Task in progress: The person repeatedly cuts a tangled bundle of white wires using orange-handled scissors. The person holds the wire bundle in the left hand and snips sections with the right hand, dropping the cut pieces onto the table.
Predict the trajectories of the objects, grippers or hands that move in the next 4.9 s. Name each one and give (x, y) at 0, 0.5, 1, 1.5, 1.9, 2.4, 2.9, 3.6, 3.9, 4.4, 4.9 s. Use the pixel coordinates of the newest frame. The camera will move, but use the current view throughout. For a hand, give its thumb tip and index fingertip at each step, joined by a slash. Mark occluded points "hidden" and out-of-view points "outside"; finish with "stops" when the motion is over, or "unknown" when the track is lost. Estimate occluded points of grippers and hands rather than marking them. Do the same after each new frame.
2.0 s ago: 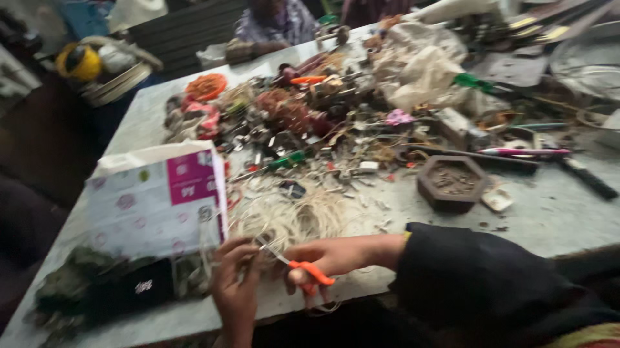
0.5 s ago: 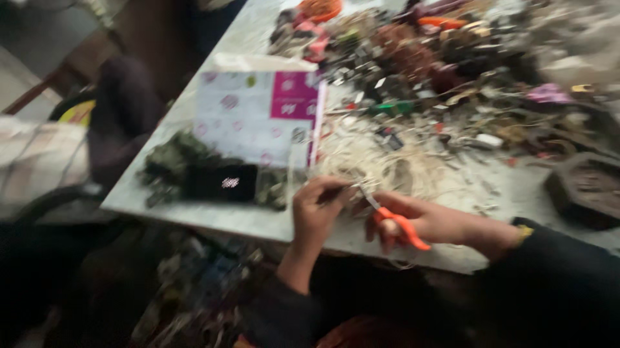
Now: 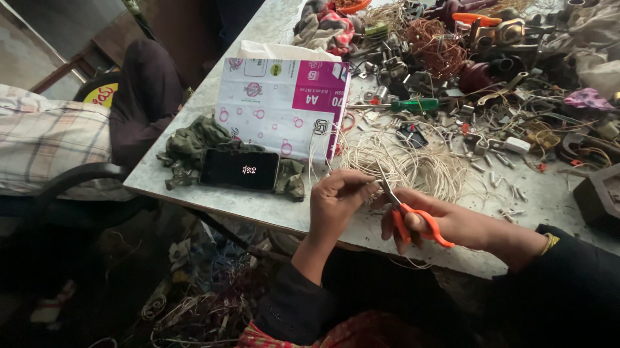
orange-handled scissors: (405, 212) (402, 212) (421, 198) (444, 172) (425, 193) (415, 206) (407, 206) (409, 198) (428, 178) (413, 199) (400, 220)
tangled bundle of white wires: (397, 169) (405, 164) (390, 165) (389, 190) (400, 167) (398, 166) (400, 165) (395, 167) (394, 174) (396, 169) (399, 169)
left hand: (376, 187)/(371, 180) (376, 188)/(373, 181) (361, 178)/(357, 171) (401, 148)/(402, 114) (370, 189)/(374, 179) (348, 165)/(344, 159) (367, 181)/(366, 171) (367, 183)/(366, 176) (378, 199)/(378, 187) (369, 203)/(375, 191) (350, 175)/(351, 168)
right hand: (409, 221)/(379, 201) (400, 225)/(381, 201) (427, 214)/(391, 195) (468, 178)/(406, 163) (423, 196)/(391, 191) (430, 201)/(383, 207) (415, 203)/(376, 211) (407, 209)/(386, 205) (429, 184)/(400, 177) (410, 211)/(392, 210) (397, 229)/(372, 223)

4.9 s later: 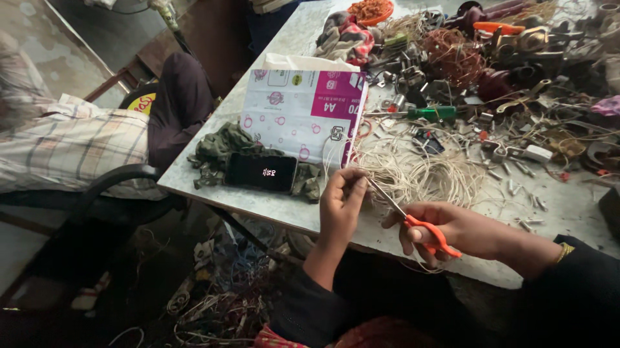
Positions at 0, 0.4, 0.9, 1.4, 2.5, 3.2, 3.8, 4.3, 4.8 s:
orange-handled scissors: (412, 222) (412, 219) (413, 214) (416, 211) (440, 206) (375, 181) (305, 178) (411, 220) (481, 140)
tangled bundle of white wires: (412, 174) (413, 175) (412, 173) (411, 175) (413, 179) (360, 175) (283, 174) (355, 147) (383, 129)
left hand: (363, 179)/(365, 172) (366, 180)/(364, 173) (375, 191)/(378, 184) (366, 185)/(369, 177) (369, 193)/(343, 190) (377, 197)/(355, 154) (287, 204)/(278, 178) (348, 160)/(344, 148) (378, 144)/(374, 141)
right hand: (407, 231)/(385, 226) (411, 221)/(386, 228) (425, 215)/(389, 223) (407, 223)/(394, 221) (425, 231)/(404, 188) (356, 183)/(364, 167) (292, 187)/(290, 165) (409, 243)/(379, 209) (463, 153)/(463, 138)

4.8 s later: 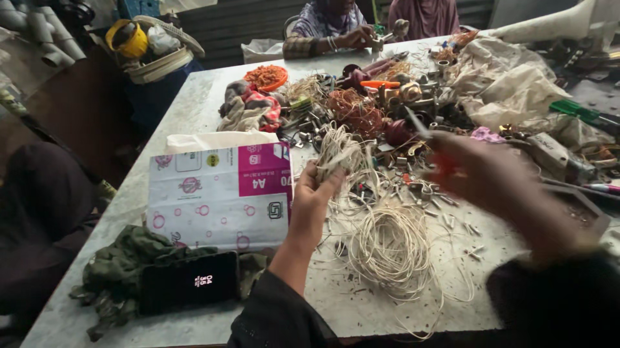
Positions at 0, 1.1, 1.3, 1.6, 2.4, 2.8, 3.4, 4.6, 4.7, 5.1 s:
orange-handled scissors: (438, 155) (455, 139) (460, 132) (472, 121) (533, 97) (467, 129) (461, 135) (597, 92) (599, 92) (524, 112)
tangled bundle of white wires: (341, 155) (387, 118) (391, 121) (406, 130) (319, 104) (370, 107) (394, 127) (272, 104) (274, 105) (301, 107)
left hand: (338, 173)/(335, 167) (388, 137)/(380, 109) (392, 142)/(381, 110) (407, 154)/(402, 115) (316, 111)/(298, 94) (364, 126)/(356, 99) (400, 146)/(387, 107) (266, 112)/(259, 100) (267, 112)/(260, 100) (302, 107)/(291, 92)
right hand: (423, 170)/(421, 154) (433, 163)/(437, 116) (439, 143)/(439, 111) (451, 126)/(446, 107) (503, 103)/(508, 84) (445, 141)/(444, 119) (438, 151)/(445, 116) (519, 100)/(515, 72) (518, 103)/(512, 75) (507, 141)/(484, 106)

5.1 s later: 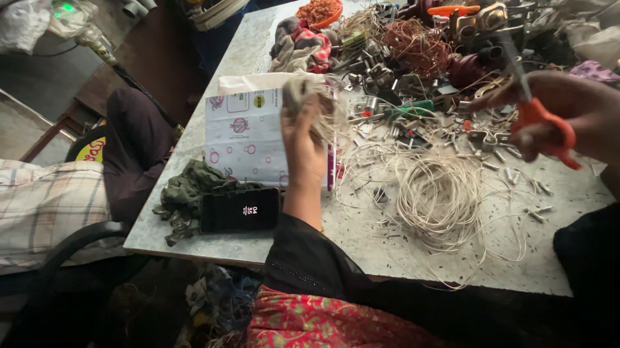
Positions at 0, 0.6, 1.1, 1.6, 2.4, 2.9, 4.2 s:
orange-handled scissors: (533, 112) (469, 138) (514, 105) (546, 86) (516, 101) (531, 96) (449, 154)
tangled bundle of white wires: (310, 104) (419, 141) (389, 115) (341, 101) (402, 126) (409, 132) (398, 124)
left hand: (312, 104)/(300, 89) (404, 144)/(411, 121) (383, 124)/(379, 101) (322, 104)/(314, 94) (407, 143)/(394, 110) (422, 162)/(389, 107) (409, 138)/(379, 99)
right hand: (515, 140)/(492, 106) (447, 153)/(453, 117) (491, 113)/(500, 85) (514, 86)/(526, 69) (498, 98)/(495, 85) (512, 88)/(507, 79) (426, 172)/(426, 128)

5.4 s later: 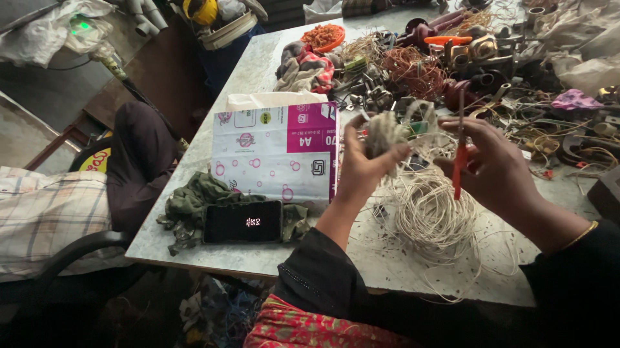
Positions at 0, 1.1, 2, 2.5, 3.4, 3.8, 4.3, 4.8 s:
orange-handled scissors: (460, 155) (437, 187) (436, 182) (437, 177) (497, 135) (478, 177) (520, 153) (486, 141)
tangled bundle of white wires: (389, 140) (384, 134) (391, 136) (377, 131) (336, 123) (331, 125) (339, 123) (339, 122)
left hand: (402, 147)/(373, 116) (394, 138)/(370, 114) (404, 148)/(375, 115) (387, 134)/(360, 111) (337, 121)/(324, 114) (332, 120)/(318, 110) (349, 126)/(322, 109) (353, 124)/(326, 109)
right hand: (439, 169)/(445, 129) (425, 203)/(410, 182) (421, 194)/(413, 178) (420, 188)/(413, 168) (475, 144)/(466, 131) (454, 191)/(458, 173) (514, 167)/(525, 140) (470, 173)/(479, 145)

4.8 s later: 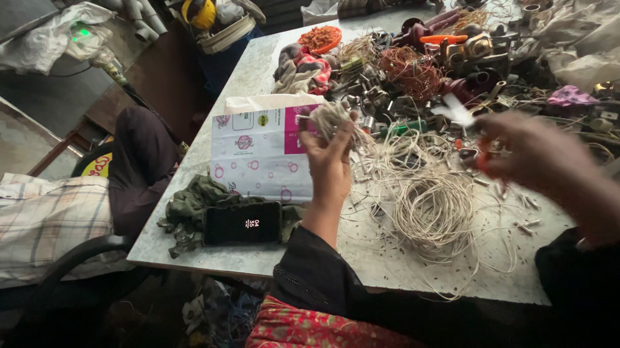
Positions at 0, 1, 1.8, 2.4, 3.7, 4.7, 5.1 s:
orange-handled scissors: (481, 140) (431, 190) (446, 177) (433, 195) (459, 164) (443, 173) (446, 165)
tangled bundle of white wires: (334, 124) (366, 131) (364, 130) (362, 131) (359, 129) (375, 146) (371, 144)
left hand: (348, 126)/(321, 111) (383, 144)/(346, 100) (367, 134)/(340, 102) (365, 135)/(350, 107) (355, 134)/(337, 108) (365, 135)/(354, 109) (368, 135)/(350, 107)
right hand: (465, 172)/(474, 144) (417, 217)/(418, 183) (431, 193)/(421, 172) (415, 221)/(431, 196) (438, 180)/(430, 159) (422, 203)/(430, 162) (432, 181)/(432, 141)

